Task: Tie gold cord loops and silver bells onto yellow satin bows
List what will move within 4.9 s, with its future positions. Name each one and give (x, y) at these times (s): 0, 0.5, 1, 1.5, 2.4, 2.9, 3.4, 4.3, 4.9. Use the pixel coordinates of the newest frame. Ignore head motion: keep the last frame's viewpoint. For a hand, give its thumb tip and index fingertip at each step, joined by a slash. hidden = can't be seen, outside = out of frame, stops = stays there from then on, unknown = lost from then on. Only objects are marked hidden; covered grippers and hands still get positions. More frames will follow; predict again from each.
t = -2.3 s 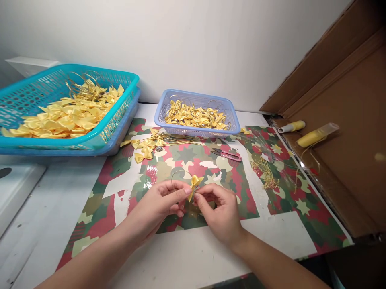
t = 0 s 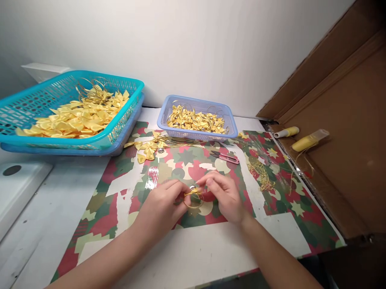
yellow satin bow with gold cord loop and silver bell: (194, 192) (191, 197) (192, 198) (194, 211) (194, 191) (190, 184) (190, 186) (186, 190) (184, 191)
left hand: (187, 194)/(187, 200) (191, 197)/(187, 205) (187, 201)/(185, 206) (185, 202)/(189, 194) (195, 186)/(195, 175) (192, 189)/(194, 190) (192, 192)/(191, 196) (193, 190)/(191, 190) (193, 189)/(189, 197)
right hand: (207, 180)/(197, 183) (197, 192)/(193, 199) (215, 170)/(215, 175) (203, 179)/(202, 183) (198, 184)/(195, 191) (195, 185)/(193, 186) (194, 190)/(194, 193) (196, 184)/(196, 190) (196, 184)/(197, 189)

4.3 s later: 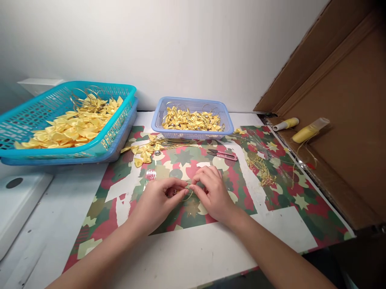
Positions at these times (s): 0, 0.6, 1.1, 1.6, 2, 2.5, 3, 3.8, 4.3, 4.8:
yellow satin bow with gold cord loop and silver bell: (182, 190) (181, 191) (182, 193) (176, 187) (179, 184) (165, 192) (166, 192) (173, 191) stops
pink thread snips: (223, 154) (223, 154) (223, 154) (223, 154) (223, 154) (219, 159) (217, 160) (211, 174) (176, 189) (176, 176)
left hand: (190, 190)/(189, 190) (190, 189)/(186, 198) (188, 192)/(187, 197) (183, 186)/(183, 187) (179, 184)/(181, 185) (181, 191)/(178, 198) (165, 168)/(165, 187) (147, 222)/(146, 232) (148, 184)/(140, 192) (154, 168)/(149, 172)
right hand: (193, 184)/(194, 189) (193, 183)/(194, 189) (194, 187)/(194, 193) (197, 186)/(202, 183) (210, 176)/(208, 172) (217, 162)/(218, 158) (218, 161)/(218, 163) (204, 176)/(207, 175) (177, 194)/(171, 191) (172, 181)/(181, 181)

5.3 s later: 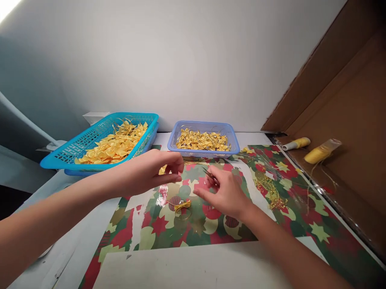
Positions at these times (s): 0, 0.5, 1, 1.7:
pink thread snips: (212, 178) (246, 188) (262, 198) (266, 195)
left hand: (181, 176)/(176, 177) (214, 181)/(205, 178) (234, 191)/(225, 187) (237, 191)/(225, 187)
right hand: (193, 191)/(210, 189) (222, 189)/(243, 196) (238, 196)/(257, 206) (256, 184)/(268, 195)

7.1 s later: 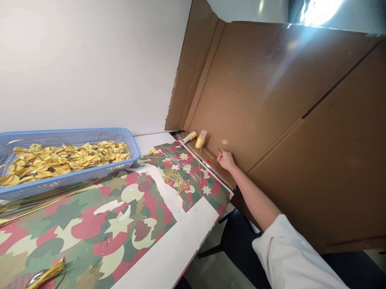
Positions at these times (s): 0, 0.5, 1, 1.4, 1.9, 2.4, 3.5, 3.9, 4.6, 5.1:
yellow satin bow with gold cord loop and silver bell: (47, 275) (47, 275) (47, 275) (47, 275) (47, 275) (47, 275) (51, 288) (58, 275) (52, 281) (61, 275)
pink thread snips: (220, 152) (222, 151) (223, 157) (222, 157) (207, 146) (45, 271) (82, 263) (75, 277) (75, 258) (75, 259)
right hand: (215, 155)/(216, 151) (219, 154)/(220, 157) (218, 159)/(222, 161) (219, 160)/(222, 164) (197, 151)/(201, 152) outside (31, 285)/outside outside outside/(52, 284) (64, 270)/(66, 271)

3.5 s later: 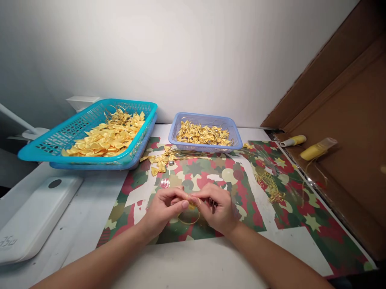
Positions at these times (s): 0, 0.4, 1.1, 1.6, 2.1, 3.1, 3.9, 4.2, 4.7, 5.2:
pink thread snips: (213, 206) (210, 211) (204, 197) (201, 197) (201, 201) (200, 201) (205, 200) (203, 201) (201, 204) (205, 200)
right hand: (194, 198)/(191, 202) (195, 202)/(194, 209) (190, 201)/(194, 203) (196, 199)/(198, 201) (201, 203)/(196, 203) (201, 203)/(196, 203) (194, 200)/(194, 200) (195, 203)/(195, 202) (195, 204)/(197, 205) (195, 200)/(196, 198)

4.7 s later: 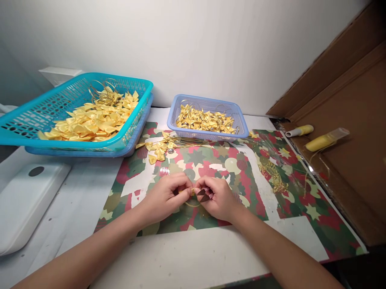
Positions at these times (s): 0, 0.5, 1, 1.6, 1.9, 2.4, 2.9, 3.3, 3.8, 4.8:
pink thread snips: (203, 194) (208, 190) (211, 196) (205, 197) (204, 197) (206, 199) (207, 196) (208, 193) (211, 189) (223, 179)
left hand: (191, 188)/(188, 199) (191, 187)/(187, 199) (191, 187)/(188, 199) (191, 188)/(188, 199) (190, 187)/(190, 196) (190, 192)/(194, 196) (192, 193)/(194, 196) (189, 192)/(198, 189) (193, 187)/(194, 194) (191, 189)/(189, 197)
right hand: (197, 194)/(199, 196) (197, 190)/(199, 189) (194, 194)/(195, 194) (194, 193)/(197, 196) (196, 193)/(197, 195) (197, 193)/(199, 196) (200, 193)/(200, 196) (202, 192)/(201, 194) (203, 187)/(204, 190) (206, 183)/(205, 173)

